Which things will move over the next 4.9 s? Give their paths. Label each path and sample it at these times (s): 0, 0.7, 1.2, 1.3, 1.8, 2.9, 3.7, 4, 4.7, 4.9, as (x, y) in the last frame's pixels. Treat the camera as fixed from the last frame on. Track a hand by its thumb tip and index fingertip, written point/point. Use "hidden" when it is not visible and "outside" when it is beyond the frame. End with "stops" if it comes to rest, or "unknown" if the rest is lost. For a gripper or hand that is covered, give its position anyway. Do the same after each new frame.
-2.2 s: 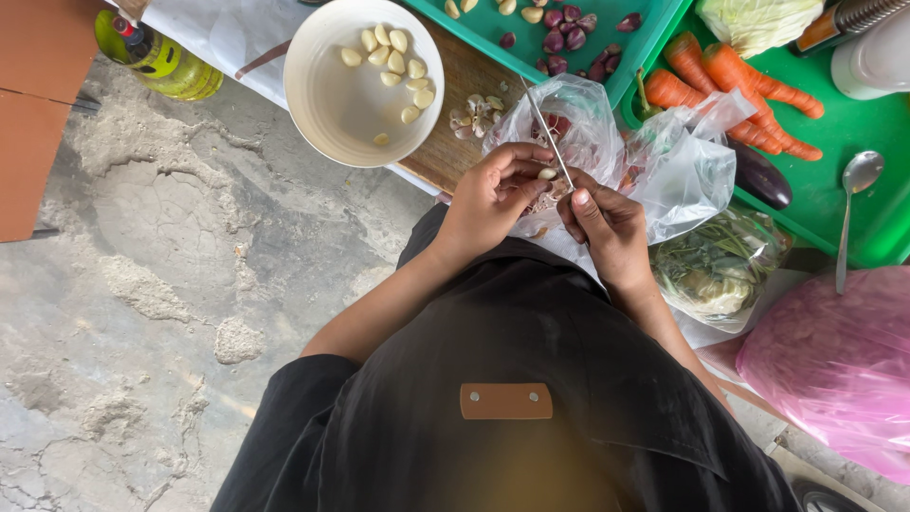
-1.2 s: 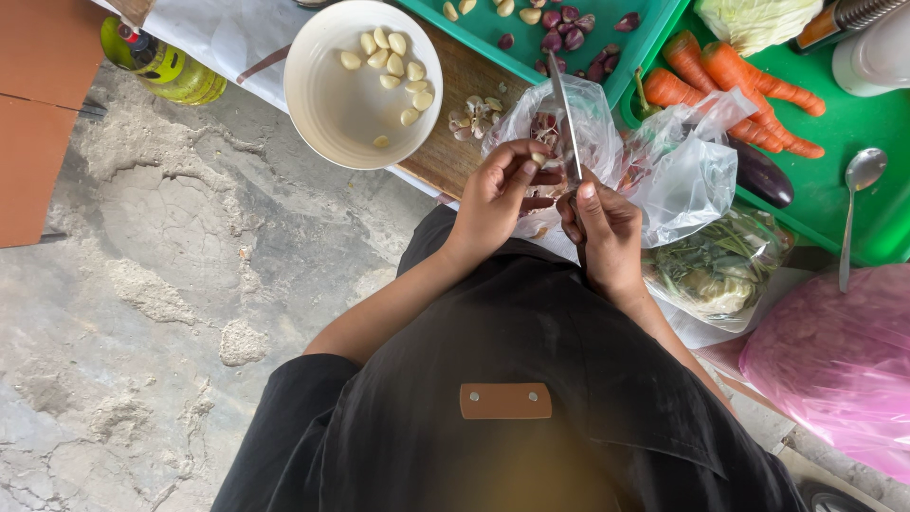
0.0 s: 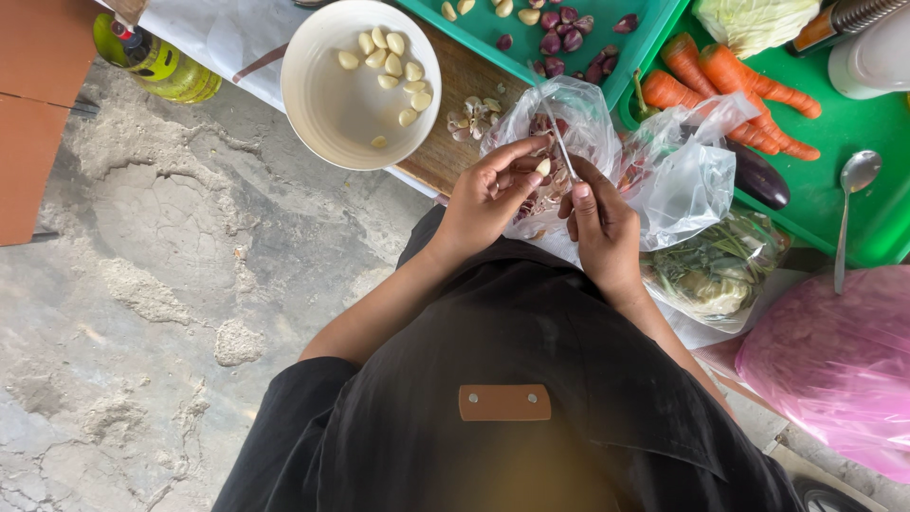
kitchen knife: (570, 168) (564, 169) (551, 177) (553, 178) (546, 179) (548, 182) (567, 177) (550, 180) (560, 174) (573, 172)
left hand: (538, 178)/(547, 142) (543, 184)/(549, 159) (539, 181)/(548, 158) (539, 182)/(549, 161) (537, 184)/(546, 162) (532, 181)/(545, 162) (537, 177)/(549, 167) (532, 178)/(544, 168) (536, 177)/(549, 164) (539, 181)/(551, 162)
right hand: (578, 187)/(572, 159) (575, 189)/(559, 173) (567, 197)/(566, 170) (562, 198)/(561, 166) (556, 202)/(559, 168) (556, 204)/(561, 168) (577, 194)/(566, 170) (560, 201)/(563, 167) (574, 195)/(567, 171) (582, 190)/(572, 169)

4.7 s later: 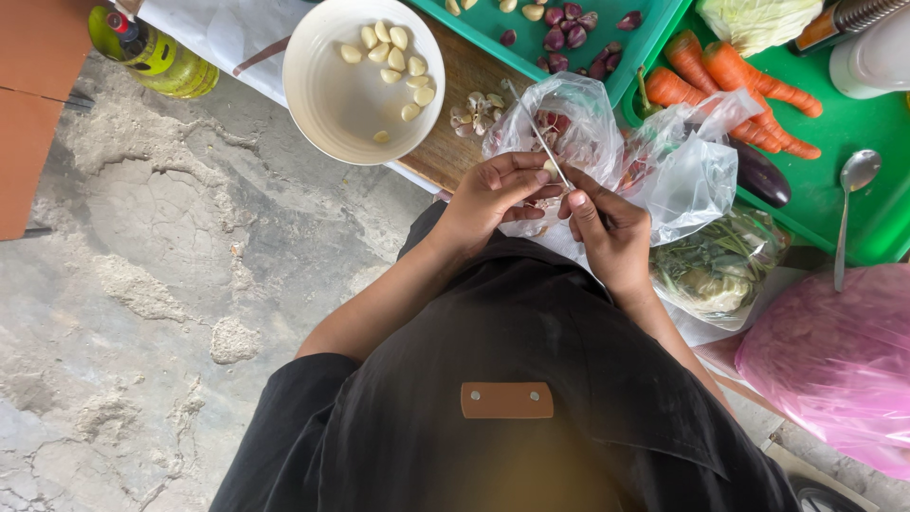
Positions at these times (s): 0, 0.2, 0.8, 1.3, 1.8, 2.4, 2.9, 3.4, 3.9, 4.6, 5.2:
kitchen knife: (560, 174) (574, 171) (552, 175) (581, 161) (597, 177) (615, 180) (622, 180) (569, 162) (567, 172) (558, 174) (551, 179)
small garlic clove: (549, 166) (550, 169) (550, 175) (544, 168) (477, 155) (390, 139) stops
garlic clove: hidden hidden hidden hidden hidden hidden (511, 106) (555, 156) (554, 140) (556, 155) (552, 154)
left hand: (536, 176)/(549, 163) (539, 180)/(551, 160) (541, 185)/(550, 166) (536, 179)/(545, 154) (459, 113)/(454, 84) (506, 157)/(517, 140) (508, 116)/(506, 107) (557, 161)/(570, 147) (546, 153)/(563, 145) (538, 170)/(554, 149) (540, 182)/(550, 157)
right hand: (574, 194)/(567, 170) (582, 189)/(573, 168) (565, 197)/(564, 173) (600, 181)/(580, 185) (617, 185)/(598, 176) (640, 191)/(608, 191) (645, 192)/(613, 184) (589, 187)/(582, 158) (583, 192)/(583, 157) (564, 197)/(583, 154) (555, 201)/(576, 158)

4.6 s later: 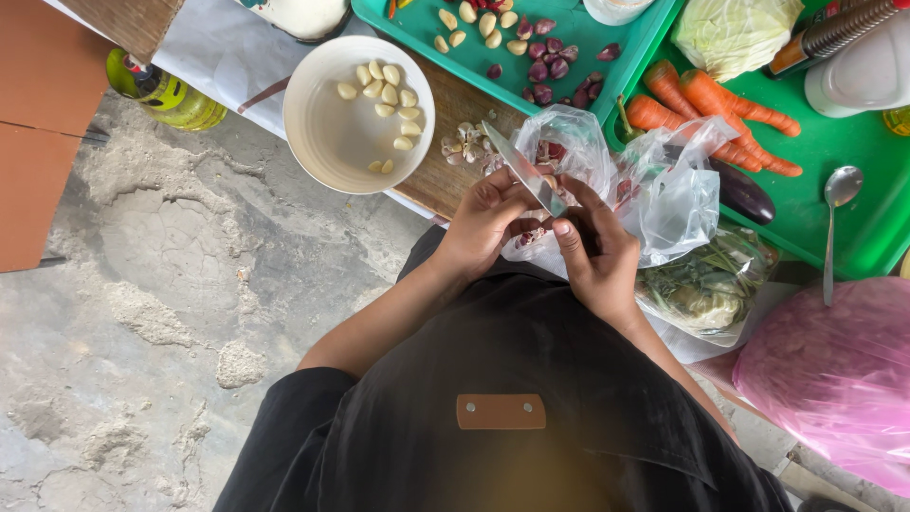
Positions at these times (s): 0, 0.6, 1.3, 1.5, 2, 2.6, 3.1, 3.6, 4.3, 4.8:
kitchen knife: (549, 199) (542, 204) (540, 195) (544, 200) (546, 200) (563, 186) (582, 173) (565, 187) (535, 204) (558, 189)
garlic clove: (547, 181) (544, 180) (542, 177) (546, 181) (546, 180) (541, 190) (549, 201) (536, 181) stops
left hand: (530, 195)/(545, 175) (534, 206)/(542, 182) (531, 200)/(529, 184) (531, 211)/(535, 184) (532, 209)/(536, 185) (526, 183)/(549, 180) (544, 203)/(561, 181) (528, 188)/(543, 167) (522, 198)/(537, 176) (526, 189)/(542, 174)
right hand: (555, 221)/(572, 180) (547, 225)/(565, 184) (545, 215)/(555, 180) (550, 225)/(562, 184) (554, 219)/(561, 186) (584, 203)/(562, 229) (589, 195)/(570, 178) (574, 200)/(578, 192) (542, 222)/(551, 185) (564, 205)/(548, 212)

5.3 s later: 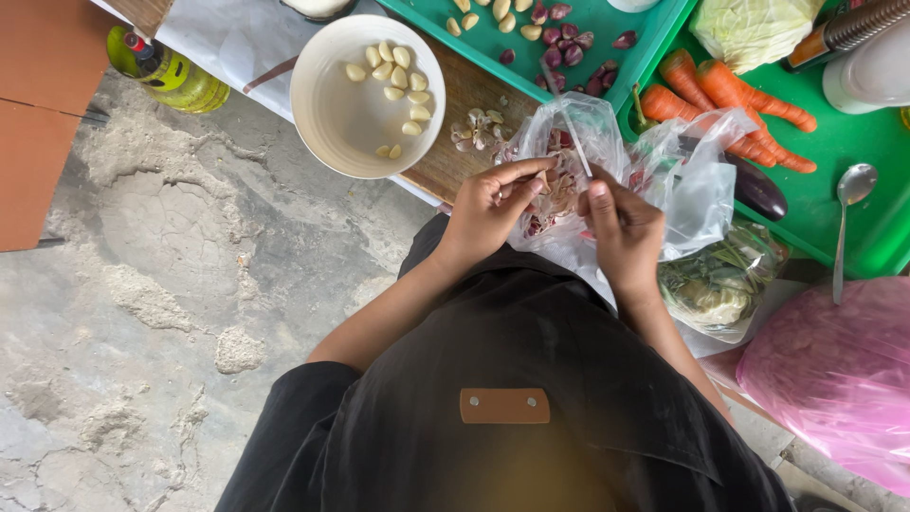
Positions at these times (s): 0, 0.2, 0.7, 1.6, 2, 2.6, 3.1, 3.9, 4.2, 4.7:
kitchen knife: (586, 168) (578, 178) (551, 191) (544, 195) (546, 197) (547, 184) (569, 179) (545, 196) (536, 201) (543, 193)
right hand: (593, 187)/(584, 172) (589, 188)/(586, 182) (564, 209)/(556, 193) (552, 217)/(562, 181) (551, 220)/(564, 180) (557, 206)/(557, 178) (582, 198)/(561, 193) (552, 219)/(581, 160) (549, 224)/(579, 165) (555, 214)/(564, 184)

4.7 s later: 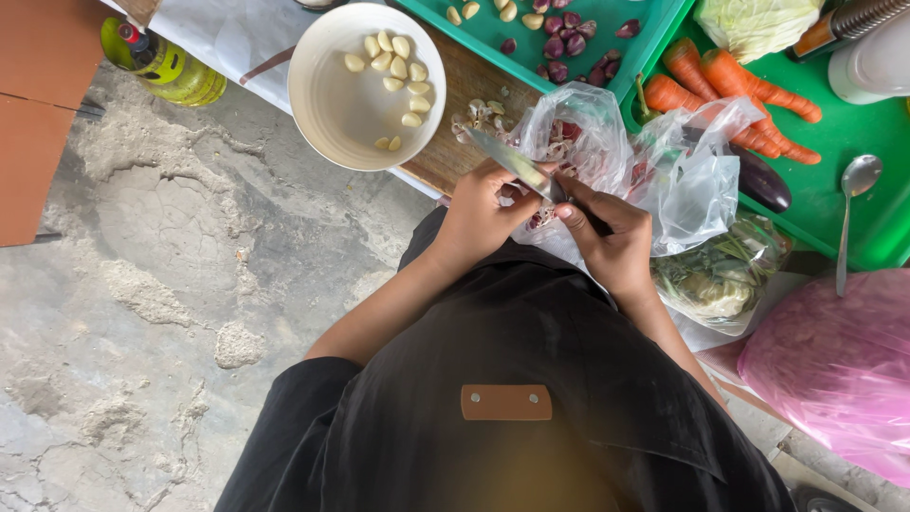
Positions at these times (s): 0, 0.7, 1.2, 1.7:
kitchen knife: (545, 186) (578, 171) (553, 192) (554, 190)
left hand: (540, 196)/(552, 167) (540, 177)/(548, 155) (542, 187)/(550, 163) (541, 185)/(552, 161)
right hand: (556, 208)/(565, 178) (591, 184)/(576, 181) (566, 207)/(567, 172) (566, 207)/(565, 183)

